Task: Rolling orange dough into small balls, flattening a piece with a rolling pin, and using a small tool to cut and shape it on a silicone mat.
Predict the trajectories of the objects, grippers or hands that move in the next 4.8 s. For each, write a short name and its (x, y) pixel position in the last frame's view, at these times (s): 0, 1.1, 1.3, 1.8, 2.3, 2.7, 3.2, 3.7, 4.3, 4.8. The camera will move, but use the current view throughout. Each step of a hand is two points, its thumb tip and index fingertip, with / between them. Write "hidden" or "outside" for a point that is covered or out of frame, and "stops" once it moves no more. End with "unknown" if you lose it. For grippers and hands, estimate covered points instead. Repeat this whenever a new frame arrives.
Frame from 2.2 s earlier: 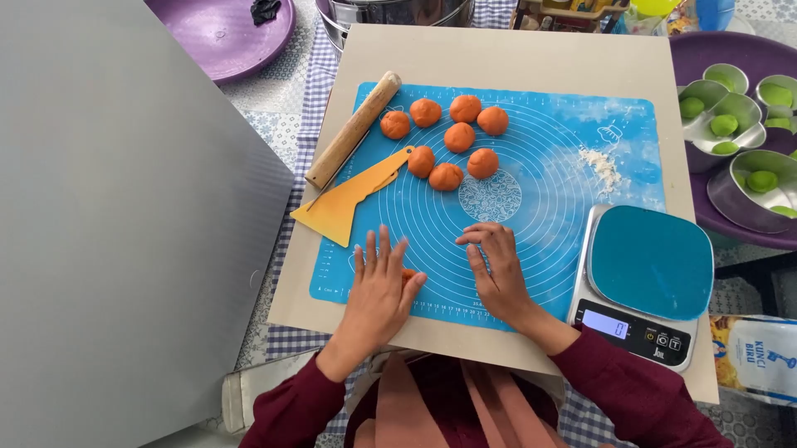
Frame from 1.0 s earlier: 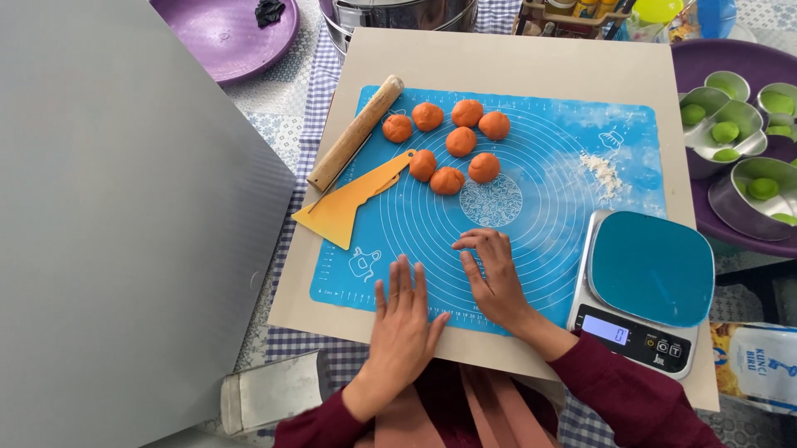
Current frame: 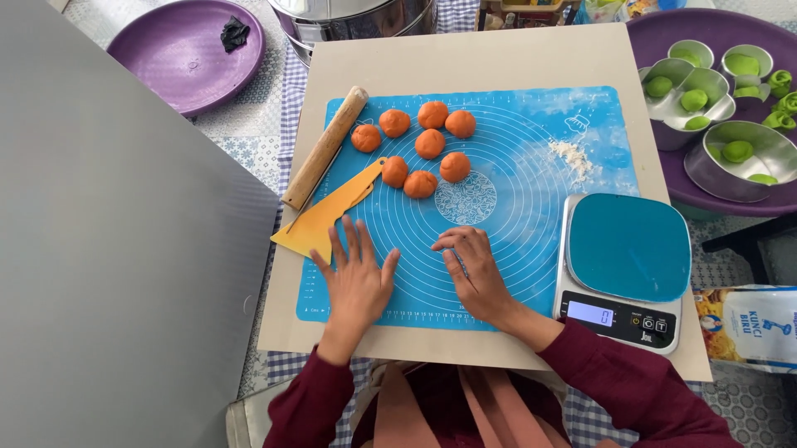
left hand: (398, 252)/(362, 224) (433, 315)/(393, 269) (414, 258)/(374, 226) (416, 307)/(379, 265) (445, 315)/(402, 268) (435, 247)/(415, 209) (406, 247)/(368, 213) (411, 300)/(402, 262) (415, 221)/(395, 185) (402, 267)/(371, 228)
right hand: (448, 251)/(431, 252) (449, 252)/(434, 251) (451, 251)/(432, 254) (448, 250)/(431, 256) (444, 252)/(429, 250) (451, 258)/(469, 213) (431, 265)/(435, 219) (432, 278)/(415, 252) (439, 266)/(427, 235) (445, 259)/(467, 212)

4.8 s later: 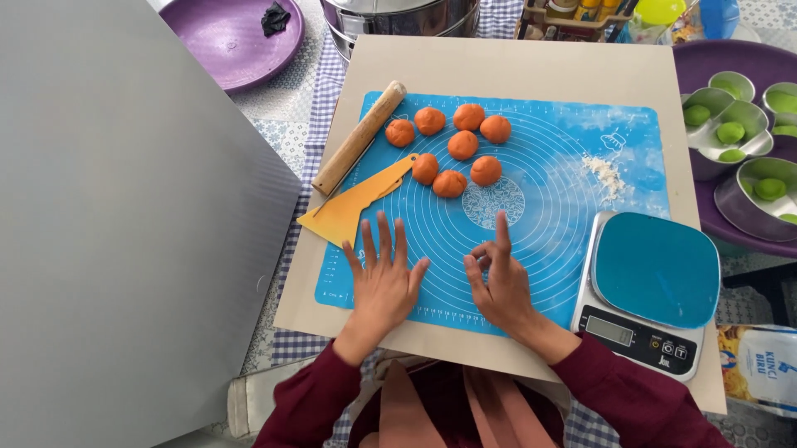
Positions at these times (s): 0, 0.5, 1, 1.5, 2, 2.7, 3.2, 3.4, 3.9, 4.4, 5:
left hand: (426, 262)/(400, 221) (442, 302)/(414, 256) (452, 261)/(423, 220) (439, 266)/(408, 222) (444, 298)/(431, 262) (452, 256)/(429, 228) (439, 308)/(406, 267) (433, 258)/(397, 222) (439, 302)/(404, 257) (463, 307)/(438, 263) (467, 283)/(445, 245)
right hand: (471, 259)/(499, 215) (482, 262)/(526, 222) (485, 257)/(527, 214) (479, 260)/(520, 218) (460, 265)/(470, 276) (468, 263)/(502, 217) (473, 263)/(509, 217) stops

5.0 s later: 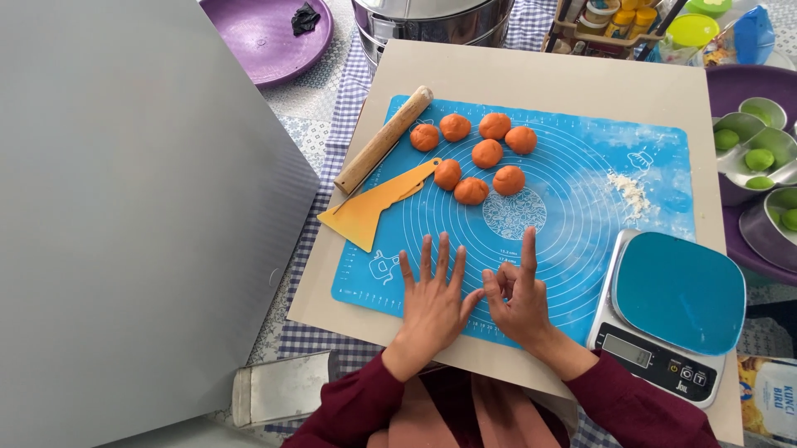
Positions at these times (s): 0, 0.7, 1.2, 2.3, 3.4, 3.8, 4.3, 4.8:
small orange dough ball: hidden (450, 268) hidden (417, 297) hidden hidden hidden hidden
left hand: (485, 291)/(464, 251) (464, 276)/(451, 256) (500, 276)/(492, 238) (436, 303)/(402, 256) (499, 268)/(480, 221) (455, 253)/(429, 212) (457, 307)/(432, 259) (493, 285)/(479, 241)

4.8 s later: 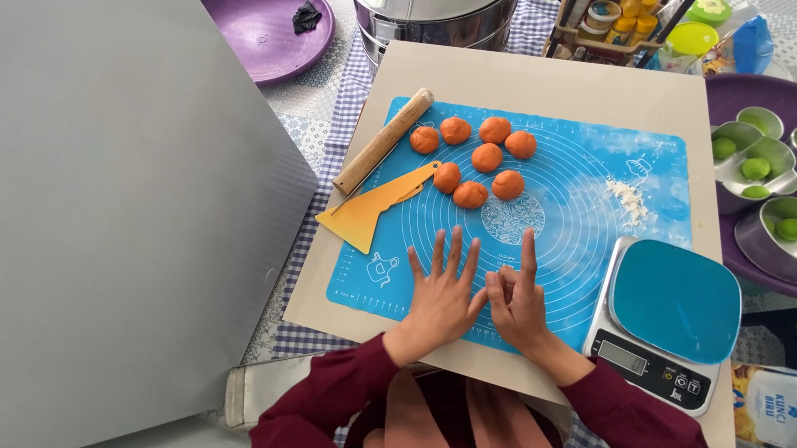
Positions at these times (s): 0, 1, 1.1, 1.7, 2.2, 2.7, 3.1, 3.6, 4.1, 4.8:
left hand: (491, 288)/(478, 244) (480, 243)/(455, 202) (496, 271)/(481, 231) (473, 243)/(447, 213) (437, 262)/(407, 231) (468, 314)/(441, 267) (482, 261)/(458, 220) (444, 246)/(418, 213) (444, 322)/(421, 270) (452, 328)/(432, 276)

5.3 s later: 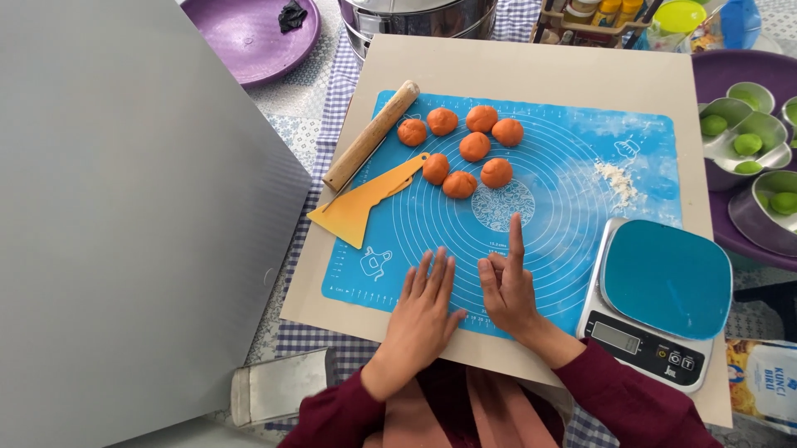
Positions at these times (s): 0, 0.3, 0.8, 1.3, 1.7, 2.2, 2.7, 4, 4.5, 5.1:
small orange dough ball: (422, 282) (418, 272) hidden hidden hidden hidden (414, 300) hidden hidden hidden
left hand: (465, 310)/(454, 261) (440, 271)/(410, 228) (453, 318)/(434, 265) (473, 268)/(453, 230) (427, 246)/(394, 217) (439, 295)/(407, 251) (475, 315)/(454, 271) (479, 282)/(458, 242) (432, 235)/(402, 205) (429, 237)/(400, 208)
right hand: (488, 264)/(516, 219) (487, 264)/(515, 219) (484, 262)/(515, 219) (484, 264)/(514, 220) (485, 265)/(514, 220) (486, 265)/(514, 220) (482, 264)/(513, 221) (484, 267)/(512, 222) (486, 264)/(509, 221) (466, 265)/(475, 292)

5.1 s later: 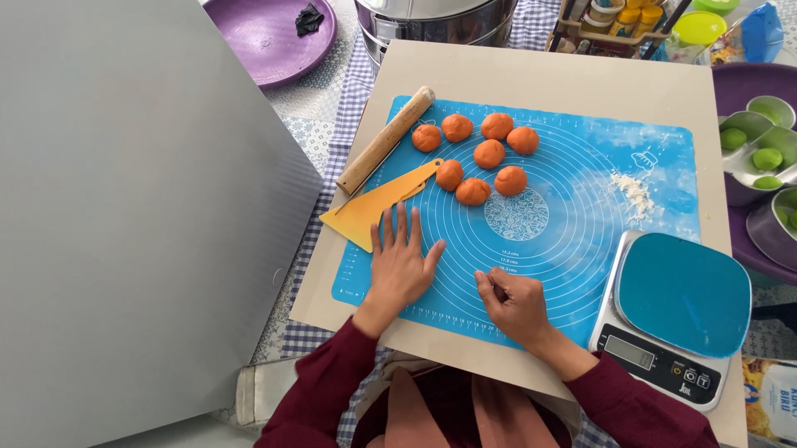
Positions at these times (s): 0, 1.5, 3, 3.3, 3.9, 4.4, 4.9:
small orange dough ball: hidden (425, 295) hidden hidden (426, 282) (432, 316) hidden
left hand: (444, 242)/(415, 212) (457, 306)/(414, 248) (466, 308)/(445, 266) (445, 240)/(414, 212) (435, 242)/(403, 218) (451, 327)/(419, 269) (475, 294)/(447, 254)

